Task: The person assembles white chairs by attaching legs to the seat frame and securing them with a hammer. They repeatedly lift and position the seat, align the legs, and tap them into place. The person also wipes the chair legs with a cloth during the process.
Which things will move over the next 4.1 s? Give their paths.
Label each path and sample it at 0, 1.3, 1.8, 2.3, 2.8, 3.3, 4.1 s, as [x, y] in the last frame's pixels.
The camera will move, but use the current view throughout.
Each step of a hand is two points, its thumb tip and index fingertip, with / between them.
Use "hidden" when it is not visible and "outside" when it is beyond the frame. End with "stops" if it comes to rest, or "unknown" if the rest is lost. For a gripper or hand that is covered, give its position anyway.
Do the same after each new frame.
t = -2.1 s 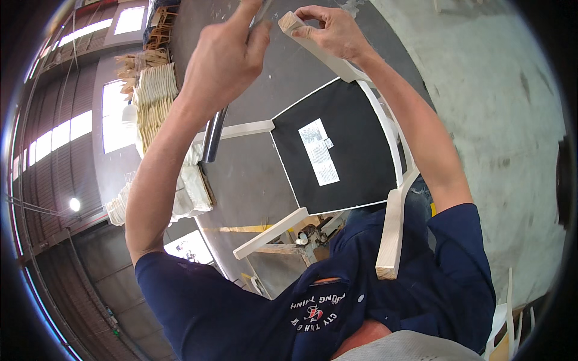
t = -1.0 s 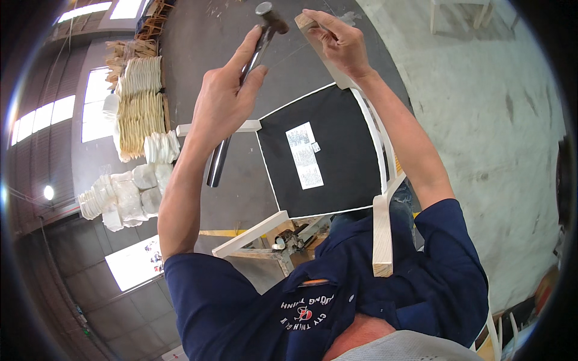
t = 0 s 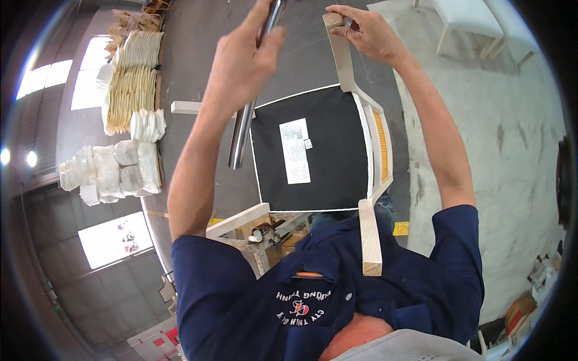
metal hammer: [255, 72] [285, 96] [299, 278] [263, 279] [244, 255] [243, 262] [243, 262]
left hand: [282, 33]/outside [304, 63]/[285, 33] [303, 272]/[304, 270] [269, 277]/[268, 275] [241, 249]/[237, 254] [318, 257]/[316, 251] [405, 287]/[406, 282]
right hand: [337, 31]/[333, 10] [347, 24]/[337, 7] [428, 16]/[430, 11] [387, 254]/[394, 248] [405, 279]/[410, 275] [399, 289]/[403, 285] [388, 342]/[388, 336]

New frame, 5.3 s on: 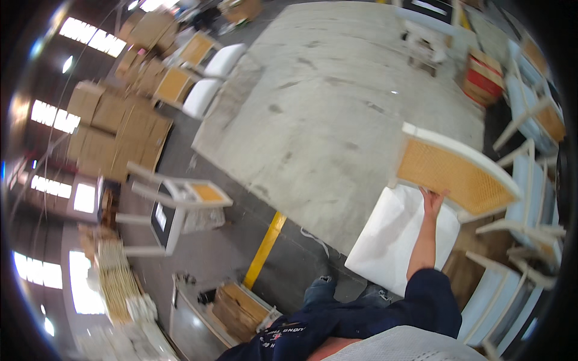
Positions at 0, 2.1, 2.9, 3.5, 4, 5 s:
white cane-back chair: [411, 230] [169, 360] [175, 358] [170, 358] [172, 358] outside
left hand: [282, 310]/[279, 312] outside outside outside outside outside

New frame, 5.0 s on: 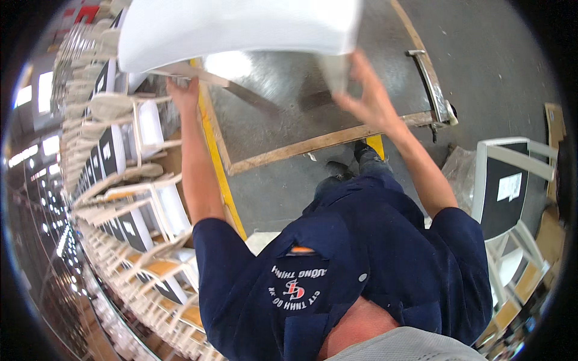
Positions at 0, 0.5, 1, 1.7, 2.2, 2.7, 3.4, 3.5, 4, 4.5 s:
white cane-back chair: [244, 27] [201, 2] [194, 22] outside outside [179, 0] [183, 3] [183, 1] [180, 4] [242, 1]
left hand: [197, 77]/[172, 78] [249, 58]/[234, 55] [242, 87]/[229, 81] [237, 63]/[228, 64] [242, 53]/[230, 54] [245, 51]/[235, 52] [253, 47]/[244, 49] [255, 45]/[245, 47] [270, 38]/[253, 39] [221, 102]/[206, 103]
right hand: [345, 90]/[353, 61] [423, 146]/[428, 146] [430, 152]/[431, 150] outside outside outside outside outside outside [374, 14]/[384, 8]

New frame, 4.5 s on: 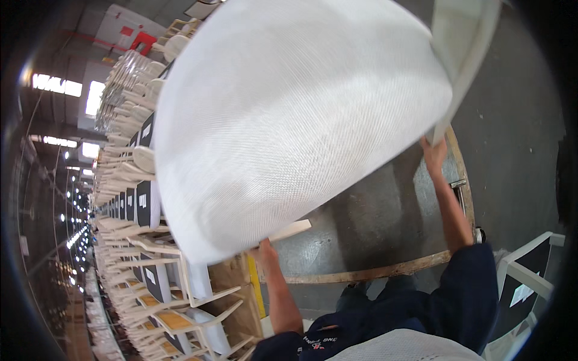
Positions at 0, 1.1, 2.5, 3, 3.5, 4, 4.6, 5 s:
white cane-back chair: [294, 117] [292, 133] [271, 217] [302, 191] [229, 181] [238, 140] [228, 137] [224, 141]
left hand: [264, 230]/[249, 225] [238, 222]/[223, 209] [239, 247]/[224, 233] [311, 281]/[285, 266] [255, 237]/[243, 230] [291, 203]/[286, 201] [299, 180]/[293, 180] [303, 176]/[296, 177]
right hand: [423, 134]/[433, 125] [425, 179]/[449, 151] [429, 174]/[457, 174] [409, 152]/[404, 131] [415, 170]/[425, 162] [413, 122]/[418, 117] [411, 108]/[415, 104] [413, 107]/[414, 102]

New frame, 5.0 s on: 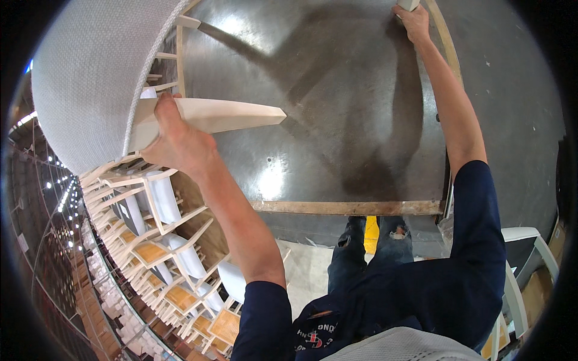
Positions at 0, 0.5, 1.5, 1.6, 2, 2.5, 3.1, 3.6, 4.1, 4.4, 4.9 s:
white cane-back chair: [95, 77] [99, 51] [123, 13] [93, 50] [76, 190] [62, 239] [40, 261] [40, 231] [68, 213] [143, 197] [173, 203]
left hand: [166, 94]/[167, 94] [173, 88]/[174, 88] [164, 148]/[151, 143] [149, 165]/[135, 157] [161, 172]/[143, 155] [152, 181]/[133, 166] [167, 171]/[142, 167] [137, 190]/[138, 151] [150, 156]/[136, 145] stops
right hand: [398, 9]/[399, 4] [397, 4]/outside [402, 37]/[415, 29] [406, 77]/[419, 66] [414, 132]/[440, 117] [467, 141]/[492, 113] [468, 155]/[498, 128] [429, 76]/[478, 46] [418, 108]/[461, 77] [421, 97]/[447, 79] [421, 109]/[452, 83]

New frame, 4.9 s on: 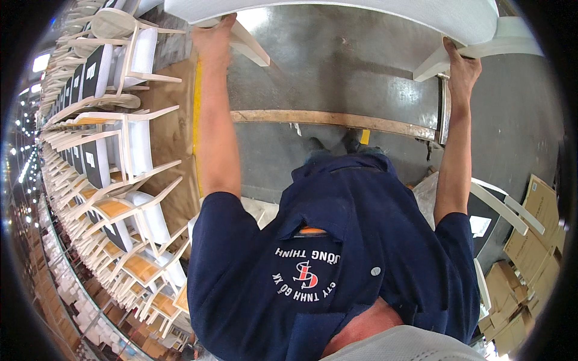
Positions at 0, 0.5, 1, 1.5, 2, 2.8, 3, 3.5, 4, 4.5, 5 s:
white cane-back chair: [481, 224] [481, 224] [481, 224] [481, 224] [481, 224] [460, 266] [456, 286] [452, 326] [450, 321] [447, 325] [429, 320]
white cane-back chair: [352, 7] outside outside stops
left hand: [237, 15]/[220, 4] [229, 13]/[211, 3] [301, 138]/[300, 129] [357, 156]/[361, 148] [437, 292]/[452, 291] [468, 331]/[471, 330] [451, 345]/[454, 345] [439, 355]/[439, 356] [450, 332]/[451, 334] [451, 316]/[452, 318] [421, 288]/[420, 287]
right hand: [444, 39]/[455, 37] [434, 50]/[447, 49] [408, 160]/[424, 162] [398, 181]/[403, 182] [362, 261]/[360, 257] [438, 276]/[437, 267] [426, 288]/[426, 282] [431, 312]/[436, 306] [443, 309]/[449, 301] [437, 315]/[435, 308] [387, 295]/[387, 291]

